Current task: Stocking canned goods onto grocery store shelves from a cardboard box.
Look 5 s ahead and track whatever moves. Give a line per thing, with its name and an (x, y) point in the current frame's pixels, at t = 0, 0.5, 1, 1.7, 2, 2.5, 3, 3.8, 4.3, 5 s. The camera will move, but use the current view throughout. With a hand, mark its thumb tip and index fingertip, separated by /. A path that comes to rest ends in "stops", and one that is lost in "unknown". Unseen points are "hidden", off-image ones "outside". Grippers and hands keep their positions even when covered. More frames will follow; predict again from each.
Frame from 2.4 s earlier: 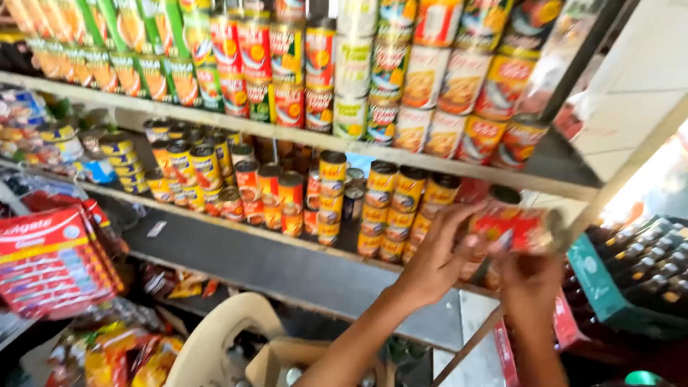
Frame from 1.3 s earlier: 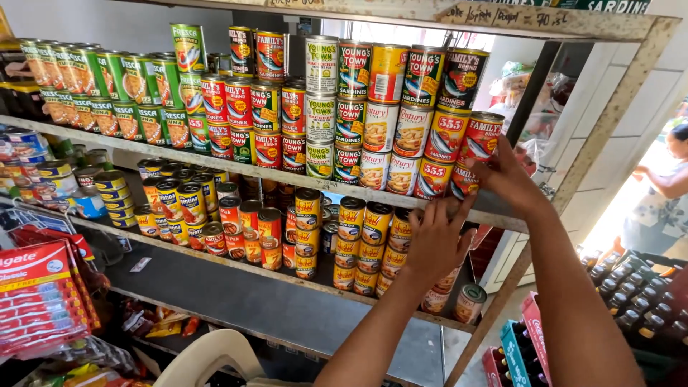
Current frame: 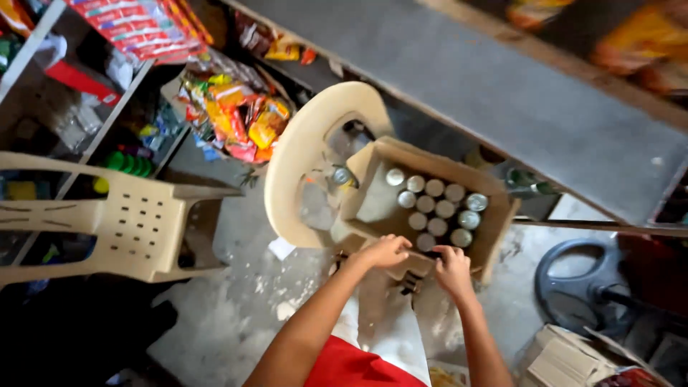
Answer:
orange-red Family's sardine can: hidden hidden hidden (446, 207) (568, 201) hidden hidden hidden hidden hidden
left hand: (407, 256)/(409, 244) (396, 228)/(401, 224) (382, 219)/(385, 211) (427, 186)/(434, 193) (519, 168)/(522, 161) unknown
right hand: (438, 259)/(435, 248) (414, 221)/(424, 211) (398, 197)/(400, 181) (450, 213)/(475, 189) (519, 211)/(553, 184) unknown

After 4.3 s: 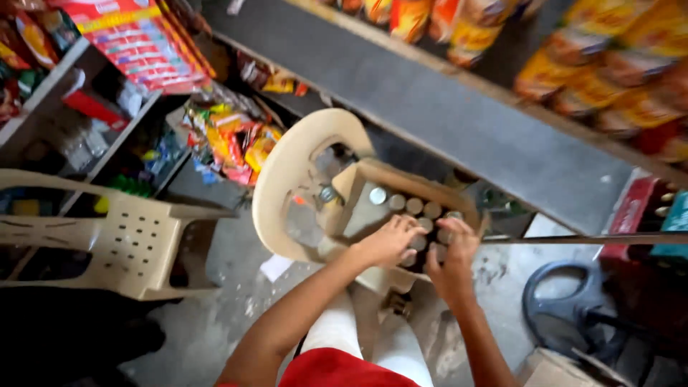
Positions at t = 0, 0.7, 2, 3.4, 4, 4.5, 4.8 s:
left hand: (413, 253)/(424, 229) (375, 247)/(376, 240) (430, 199)/(443, 202) outside outside outside (479, 225)/(506, 197)
right hand: (432, 243)/(441, 223) (396, 227)/(396, 214) (434, 231)/(458, 203) outside outside outside (533, 223)/(527, 191)

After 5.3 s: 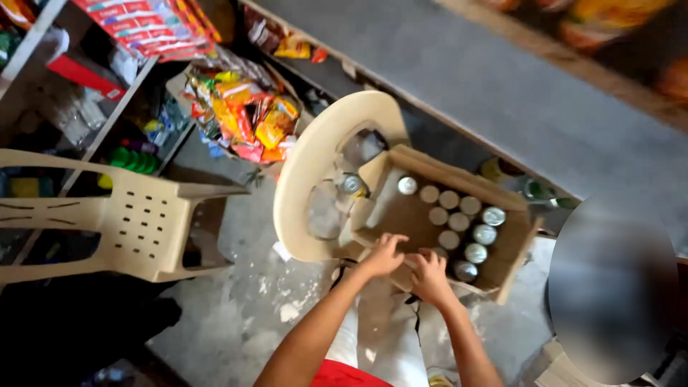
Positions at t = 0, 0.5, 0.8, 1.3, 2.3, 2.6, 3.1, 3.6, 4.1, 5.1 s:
black Family's sardine can: (407, 186) (407, 186) (403, 185) (414, 221) hidden hidden hidden hidden hidden hidden
left hand: (402, 254)/(406, 236) (392, 208)/(396, 199) (378, 214)/(381, 207) (398, 209)/(407, 204) unknown
right hand: (413, 275)/(408, 256) (405, 198)/(412, 172) (403, 192)/(404, 177) (428, 220)/(435, 204) unknown

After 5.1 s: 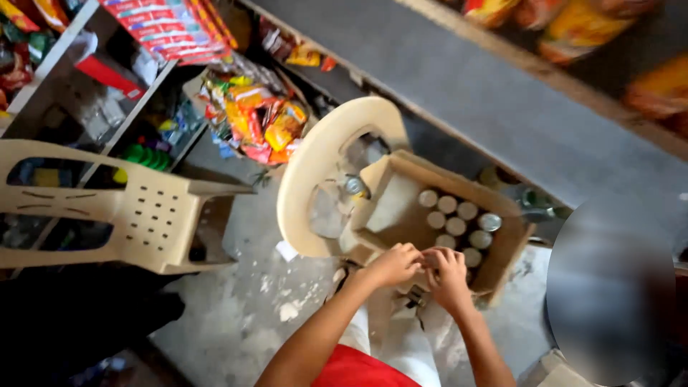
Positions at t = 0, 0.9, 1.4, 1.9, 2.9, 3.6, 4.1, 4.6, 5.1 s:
orange Uni-Pak can: hidden (419, 247) (463, 246) hidden hidden hidden hidden hidden hidden
left hand: (419, 267)/(422, 260) (395, 255)/(399, 250) (449, 218)/(451, 229) outside unknown
right hand: (426, 269)/(424, 252) (420, 251)/(459, 243) (498, 236)/(480, 226) outside unknown

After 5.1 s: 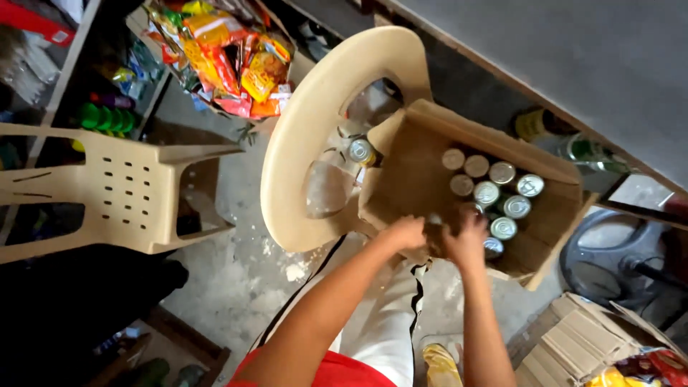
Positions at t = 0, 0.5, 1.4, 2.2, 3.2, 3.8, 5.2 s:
left hand: (424, 236)/(421, 226) (421, 207)/(414, 192) (414, 190)/(417, 184) (445, 191)/(460, 195) unknown
right hand: (445, 228)/(462, 204) (454, 216)/(487, 189) (441, 173)/(452, 141) (495, 216)/(493, 190) unknown

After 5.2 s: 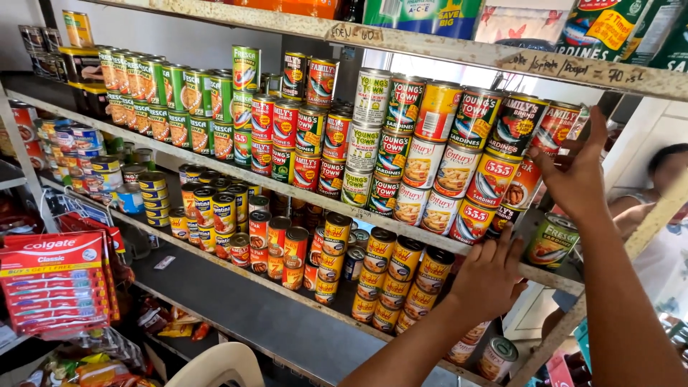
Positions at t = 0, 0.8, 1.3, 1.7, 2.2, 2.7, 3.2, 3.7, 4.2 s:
red Family's sardine can: (554, 129) hidden hidden hidden hidden hidden hidden (527, 150) (527, 150)
orange-red Family's sardine can: outside outside outside outside outside outside (387, 347) (497, 232) (491, 234)
left hand: (523, 284)/(515, 238) outside outside outside outside outside (364, 335)/(382, 340) (471, 289)/(470, 251) (460, 281)/(468, 249)
right hand: (534, 156)/(594, 114) outside outside outside outside outside (381, 363)/(407, 328) (497, 241)/(520, 213) (486, 241)/(504, 214)

